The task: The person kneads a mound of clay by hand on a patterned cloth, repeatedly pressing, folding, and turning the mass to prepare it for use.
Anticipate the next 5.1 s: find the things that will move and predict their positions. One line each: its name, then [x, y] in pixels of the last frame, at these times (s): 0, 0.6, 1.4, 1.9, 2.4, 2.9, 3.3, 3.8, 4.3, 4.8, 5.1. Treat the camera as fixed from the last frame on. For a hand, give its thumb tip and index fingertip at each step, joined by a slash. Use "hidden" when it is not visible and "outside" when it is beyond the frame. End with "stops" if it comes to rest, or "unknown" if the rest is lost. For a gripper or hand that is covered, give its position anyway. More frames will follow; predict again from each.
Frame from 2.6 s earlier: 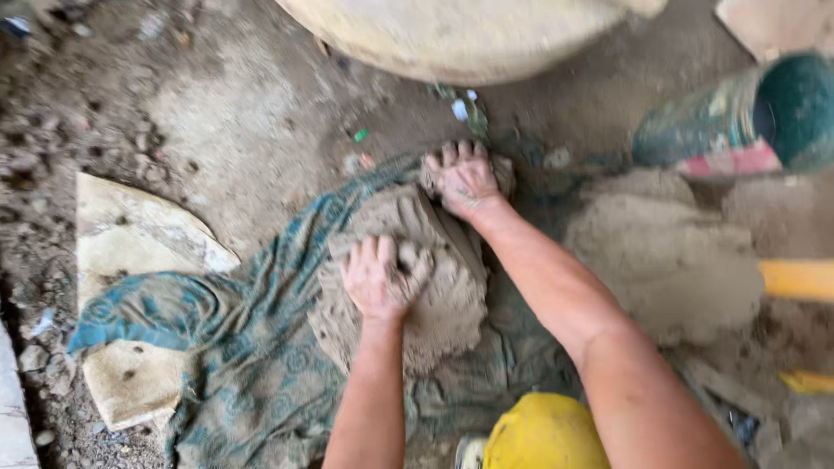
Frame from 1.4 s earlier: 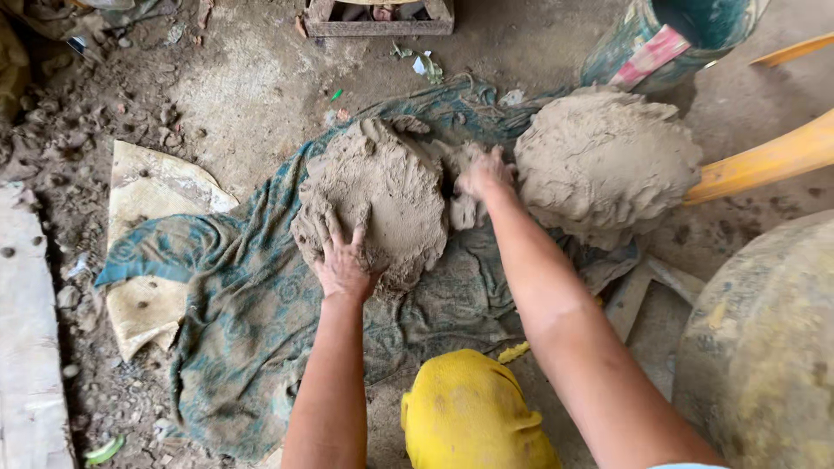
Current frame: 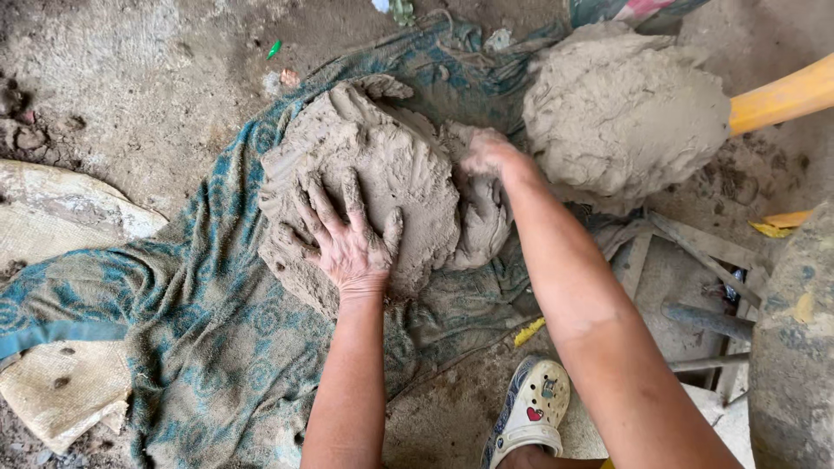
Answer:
lump of wet grey clay: [477, 202] [510, 290] [354, 202] [349, 186] [340, 181] [333, 182] [339, 183] [332, 168] [338, 171] [346, 179] [345, 187]
left hand: [398, 214]/[349, 173] [377, 200]/[336, 166] [366, 249]/[265, 183] [335, 235]/[284, 206] [297, 199]/[267, 181] [369, 214]/[259, 218] [359, 231]/[265, 220] [307, 223]/[241, 209] [310, 203]/[243, 189] [344, 253]/[270, 238] [311, 225]/[243, 215]
right hand: [459, 153]/[455, 140] [528, 282]/[551, 257] [415, 216]/[435, 173] [402, 186]/[411, 154] [394, 199]/[407, 150] [387, 192]/[410, 148] [392, 188]/[407, 146] [388, 194]/[411, 147] [371, 252]/[417, 173] [410, 186]/[436, 141] [396, 260]/[414, 178]

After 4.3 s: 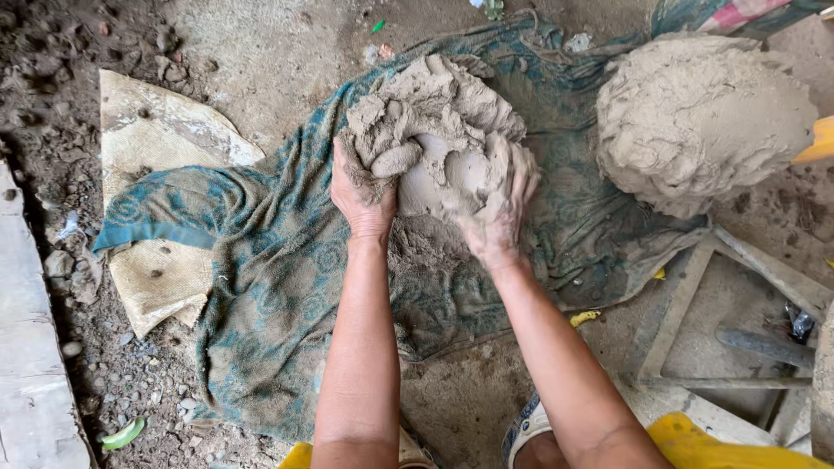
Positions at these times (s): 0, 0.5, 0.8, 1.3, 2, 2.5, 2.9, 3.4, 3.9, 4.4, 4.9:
lump of wet grey clay: [427, 128] [430, 140] [431, 143] [425, 141] [407, 119] [411, 165] [405, 131] [447, 154] [407, 150] [420, 137] [413, 127]
left hand: [397, 152]/[342, 129] [415, 206]/[358, 174] [391, 174]/[338, 150] [417, 171]/[343, 161] [387, 151]/[330, 135] [392, 202]/[339, 158] [439, 194]/[416, 155] [429, 178]/[375, 104] [402, 201]/[367, 145] [404, 169]/[378, 117] [385, 132]/[366, 107]
right hand: [438, 211]/[500, 142] [484, 162]/[518, 124] [463, 219]/[495, 145] [469, 174]/[495, 136] [449, 176]/[449, 100] [453, 212]/[473, 179] [464, 266]/[480, 175] [482, 109]/[499, 43] [448, 179]/[440, 136] [443, 157]/[483, 74] [424, 230]/[424, 206]

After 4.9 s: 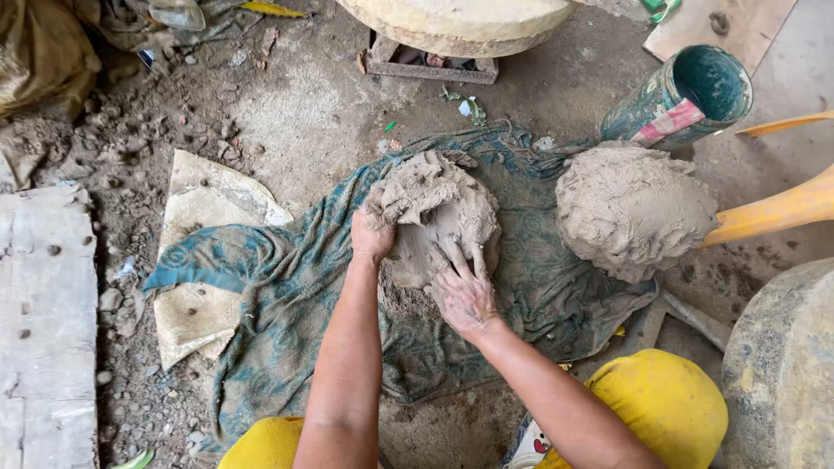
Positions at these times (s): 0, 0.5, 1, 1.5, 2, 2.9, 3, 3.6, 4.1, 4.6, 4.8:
lump of wet grey clay: [425, 202] [429, 202] [437, 194] [427, 202] [422, 208] [413, 211] [414, 206] [428, 241] [417, 209] [428, 247] [422, 227]
left hand: [404, 204]/[391, 187] [414, 198]/[398, 194] [424, 202]/[405, 181] [414, 192]/[388, 169] [406, 212]/[373, 190] [398, 236]/[384, 210] [404, 233]/[384, 202] [403, 268]/[411, 231] [400, 224]/[395, 189] [408, 264]/[413, 236] [393, 229]/[404, 213]
right hand: [432, 282]/[432, 263] [441, 273]/[428, 246] [441, 253]/[438, 219] [517, 172]/[507, 171] [374, 63]/[356, 30] [435, 204]/[421, 185] [436, 197]/[419, 176] [441, 276]/[438, 227] [444, 234]/[443, 193] [443, 269]/[435, 233] [440, 232]/[434, 214]

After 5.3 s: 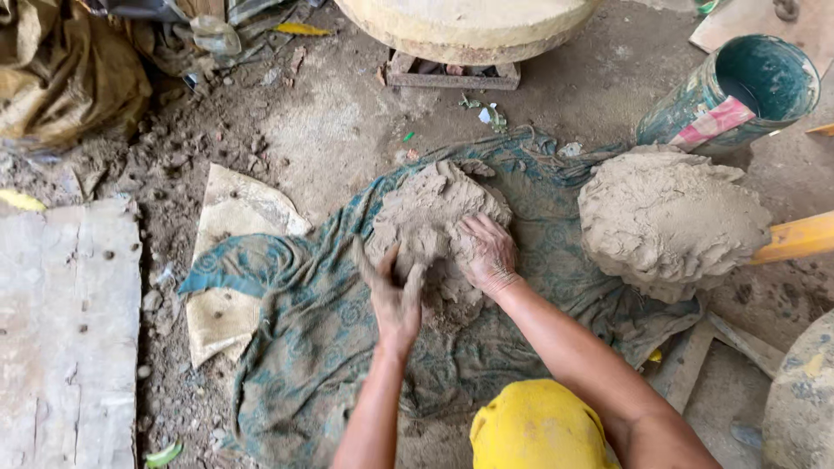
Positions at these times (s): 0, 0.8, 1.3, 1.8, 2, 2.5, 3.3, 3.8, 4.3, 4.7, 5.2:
lump of wet grey clay: [430, 245] [418, 235] [412, 252] [414, 246] [415, 247] [417, 242] [435, 255] [433, 268] [422, 229] [428, 269] [426, 255]
left hand: [423, 277]/[377, 247] [392, 243]/[371, 223] [430, 294]/[379, 265] [409, 278]/[369, 253] [423, 284]/[368, 257] [407, 263]/[372, 251] [482, 303]/[465, 253] [444, 308]/[386, 251] [401, 244]/[376, 215] [437, 308]/[376, 250] [406, 283]/[384, 242]
right hand: [462, 250]/[457, 225] [441, 247]/[448, 215] [445, 251]/[453, 216] [448, 245]/[457, 214] [447, 246]/[458, 213] [445, 244]/[453, 217] [503, 265]/[505, 248] [449, 309]/[467, 231] [451, 247]/[461, 204] [451, 311]/[469, 241] [446, 267]/[453, 227]

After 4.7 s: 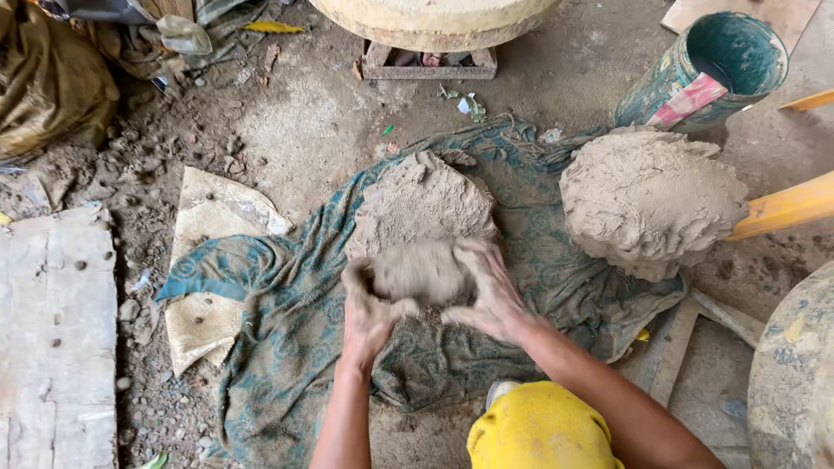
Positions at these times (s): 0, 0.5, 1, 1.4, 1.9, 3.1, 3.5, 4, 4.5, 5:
lump of wet grey clay: [420, 271] [418, 255] [414, 239] [420, 272] [410, 228] [412, 243] [422, 274] [403, 229] [424, 283] [426, 257]
left hand: [430, 311]/[367, 253] [399, 285]/[375, 244] [419, 271]/[381, 221] [406, 304]/[387, 263] [391, 249]/[374, 209] [414, 272]/[385, 217] [407, 302]/[397, 259] [400, 248]/[380, 218] [413, 309]/[399, 256] [393, 273]/[387, 238]
right hand: [445, 313]/[461, 242] [438, 268]/[445, 227] [452, 262]/[448, 207] [444, 291]/[437, 249] [449, 240]/[443, 206] [446, 261]/[433, 216] [437, 290]/[422, 263] [434, 223]/[417, 204] [453, 306]/[451, 258] [447, 252]/[447, 227]

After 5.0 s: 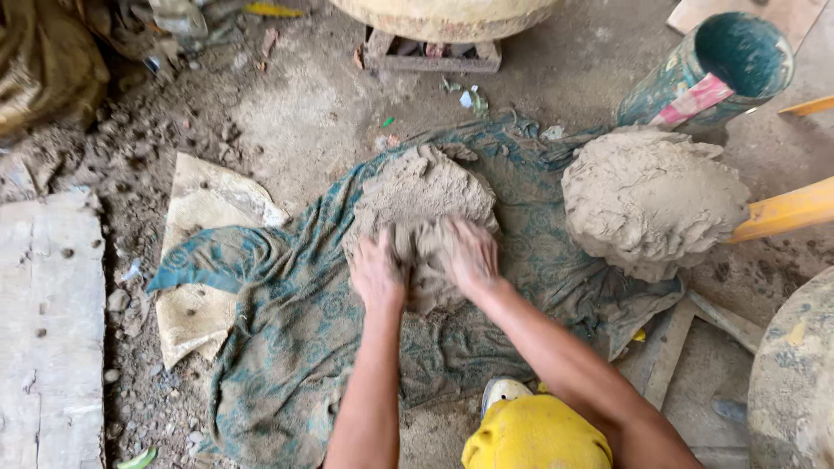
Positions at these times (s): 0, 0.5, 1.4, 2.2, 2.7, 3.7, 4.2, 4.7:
lump of wet grey clay: [422, 250] [411, 256] [421, 251] [413, 227] [422, 250] [413, 201] [426, 201] [424, 200]
left hand: [388, 265]/[383, 230] [419, 259]/[421, 222] [430, 278]/[387, 220] [420, 266]/[371, 207] [395, 265]/[390, 229] [384, 200]/[387, 188] stops
right hand: [444, 246]/[445, 220] [459, 288]/[465, 251] [442, 286]/[437, 212] [440, 258]/[440, 197] [436, 275]/[431, 227] [413, 211]/[413, 168] [407, 235]/[400, 229] [412, 236]/[406, 219]

